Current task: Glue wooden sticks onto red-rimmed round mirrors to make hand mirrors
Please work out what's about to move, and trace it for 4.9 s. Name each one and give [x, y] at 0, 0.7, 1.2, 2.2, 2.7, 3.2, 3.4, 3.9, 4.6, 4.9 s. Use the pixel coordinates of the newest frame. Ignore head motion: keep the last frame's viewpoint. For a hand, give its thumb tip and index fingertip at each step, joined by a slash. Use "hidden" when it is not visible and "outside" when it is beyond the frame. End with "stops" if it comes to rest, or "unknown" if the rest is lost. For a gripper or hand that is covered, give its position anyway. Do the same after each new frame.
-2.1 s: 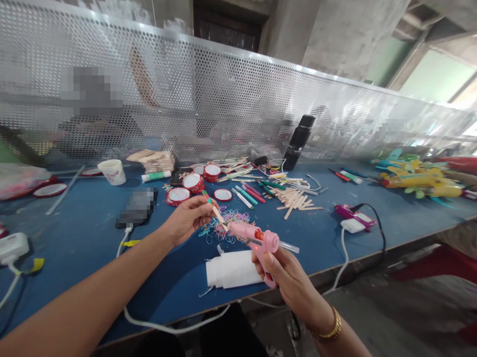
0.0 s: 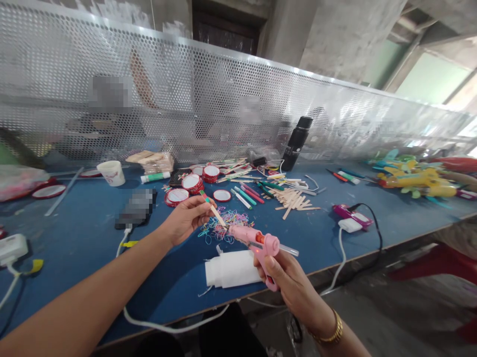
pink hot glue gun: [258, 244] [260, 244] [262, 243] [314, 236] stops
wooden stick with green and red end: [215, 212] [216, 213] [217, 215] [215, 214] [215, 214] [219, 232] [219, 232] [210, 212] [202, 199] [203, 200]
red-rimmed round mirror: hidden hidden hidden hidden hidden [197, 202] [197, 202] [220, 185] [217, 213] [215, 214]
left hand: [212, 205]/[212, 203] [212, 205]/[212, 203] [213, 208]/[214, 205] [211, 205]/[211, 203] [212, 207]/[213, 205] [218, 225]/[219, 223] [219, 225]/[221, 224] [206, 203]/[207, 202] [202, 196]/[201, 194] [203, 198]/[203, 196]
right hand: [264, 255]/[255, 267] [265, 256]/[256, 267] [269, 255]/[257, 266] [323, 242]/[317, 232] [287, 218]/[283, 208] [204, 204]/[207, 195] [192, 206]/[203, 196] [214, 194]/[219, 177] [220, 226]/[221, 199] [217, 227]/[220, 200]

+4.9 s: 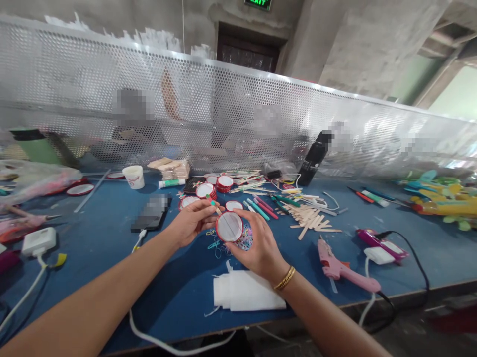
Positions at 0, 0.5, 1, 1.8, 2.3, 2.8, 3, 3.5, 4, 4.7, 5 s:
wooden stick with green and red end: [218, 210] [218, 209] [218, 209] [218, 209] [219, 207] [220, 207] [220, 205] [222, 202] [226, 203] [229, 204] [230, 204]
left hand: [217, 208]/[218, 206] [219, 211]/[220, 209] [221, 211]/[221, 209] [221, 212]/[219, 209] [221, 212]/[220, 207] [224, 216]/[222, 210] [223, 213]/[223, 209] [219, 208]/[227, 208] [223, 214]/[229, 212] [222, 214]/[228, 214] [223, 213]/[228, 216]
right hand: [230, 241]/[235, 213] [229, 241]/[233, 215] [229, 241]/[233, 217] [229, 242]/[234, 224] [230, 240]/[235, 224] [231, 236]/[234, 216] stops

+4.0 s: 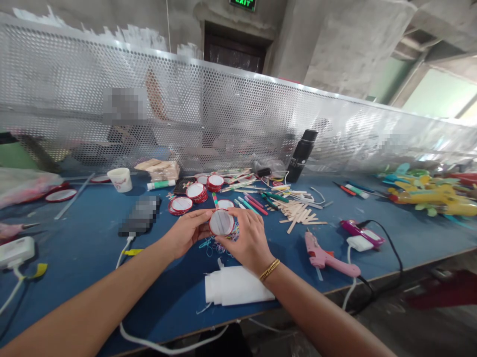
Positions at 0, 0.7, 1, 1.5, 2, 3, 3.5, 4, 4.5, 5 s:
wooden stick with green and red end: [215, 202] [218, 204] [219, 204] [220, 203] [219, 204] [216, 206] [212, 209] [196, 219] [194, 218] hidden
red-rimmed round mirror: [221, 223] [220, 225] [220, 225] [221, 225] [220, 225] [218, 228] [210, 229] [188, 235] [186, 235] [183, 230]
left hand: [213, 214]/[219, 211] [212, 214]/[218, 214] [212, 213]/[218, 215] [213, 213]/[220, 219] [211, 210]/[221, 214] [213, 214]/[218, 214] [209, 215]/[212, 216] [190, 226]/[194, 224] [189, 219]/[188, 226] [192, 211]/[187, 215]
right hand: [217, 237]/[227, 214] [217, 240]/[225, 214] [218, 239]/[226, 214] [218, 239]/[226, 214] [218, 239]/[226, 215] [216, 243]/[222, 217] [222, 231]/[232, 209] [234, 221]/[238, 208] [242, 215]/[243, 204] [288, 189]/[283, 184]

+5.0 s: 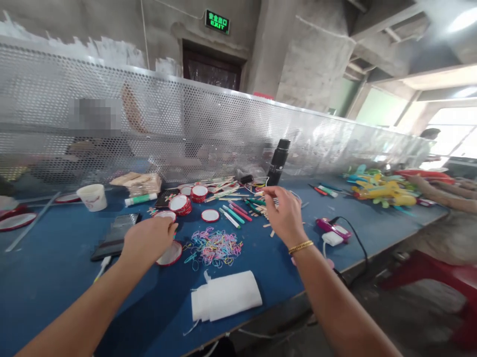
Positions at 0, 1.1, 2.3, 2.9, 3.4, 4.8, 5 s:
thin wooden stick: hidden hidden hidden [197, 211] [203, 223] [204, 227] [202, 222]
green-handled cutting pliers: [257, 204] [257, 204] hidden hidden hidden [265, 180] [283, 166]
left hand: [176, 226]/[171, 231] [211, 251]/[211, 254] [214, 255]/[215, 258] [206, 226]/[206, 219] [214, 234]/[213, 232] [206, 234]/[209, 237] [207, 232]/[207, 236]
right hand: [267, 197]/[263, 193] [266, 199]/[266, 201] [234, 195]/[234, 196] [206, 219]/[206, 216] [230, 251]/[229, 248] [264, 172]/[265, 180] [294, 161]/[290, 174]

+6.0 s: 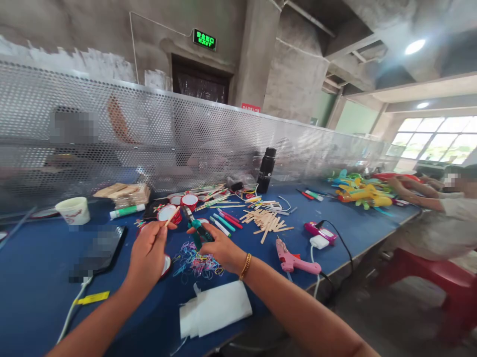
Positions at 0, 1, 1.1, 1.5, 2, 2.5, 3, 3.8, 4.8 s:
thin wooden stick: [171, 217] [177, 229] [179, 230] [184, 232] [183, 234] [183, 236] [186, 238] stops
green-handled cutting pliers: [196, 227] [202, 243] [202, 243] [202, 247] [202, 246] [203, 248] stops
left hand: [166, 226]/[174, 228] [167, 236]/[176, 241] [169, 237]/[178, 242] [175, 239]/[183, 242] [175, 240]/[183, 241] [178, 241]/[183, 246] [184, 242]/[185, 247] [184, 245]/[183, 252] [183, 242]/[178, 258]
right hand: [200, 251]/[188, 233] [210, 261]/[192, 245] [209, 262]/[192, 245] [203, 264]/[191, 246] [199, 264]/[192, 248] [202, 266]/[195, 247] [206, 267]/[197, 250] [205, 265]/[201, 256] [205, 264]/[200, 247]

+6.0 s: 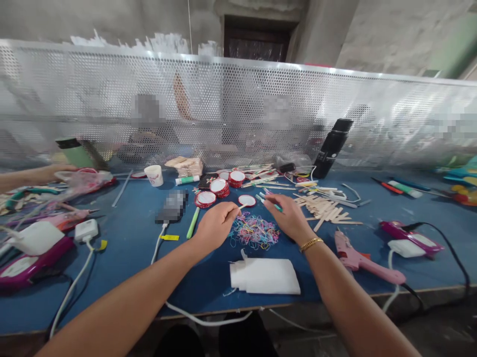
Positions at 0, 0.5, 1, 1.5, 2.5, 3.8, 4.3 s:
thin wooden stick: [241, 206] [246, 215] [249, 216] [257, 208] [251, 212] [312, 184] hidden
left hand: [237, 209]/[239, 218] [246, 217]/[239, 228] [247, 219]/[242, 230] [241, 214]/[243, 217] [247, 218]/[250, 216] [236, 206]/[238, 198] [237, 206]/[239, 200]

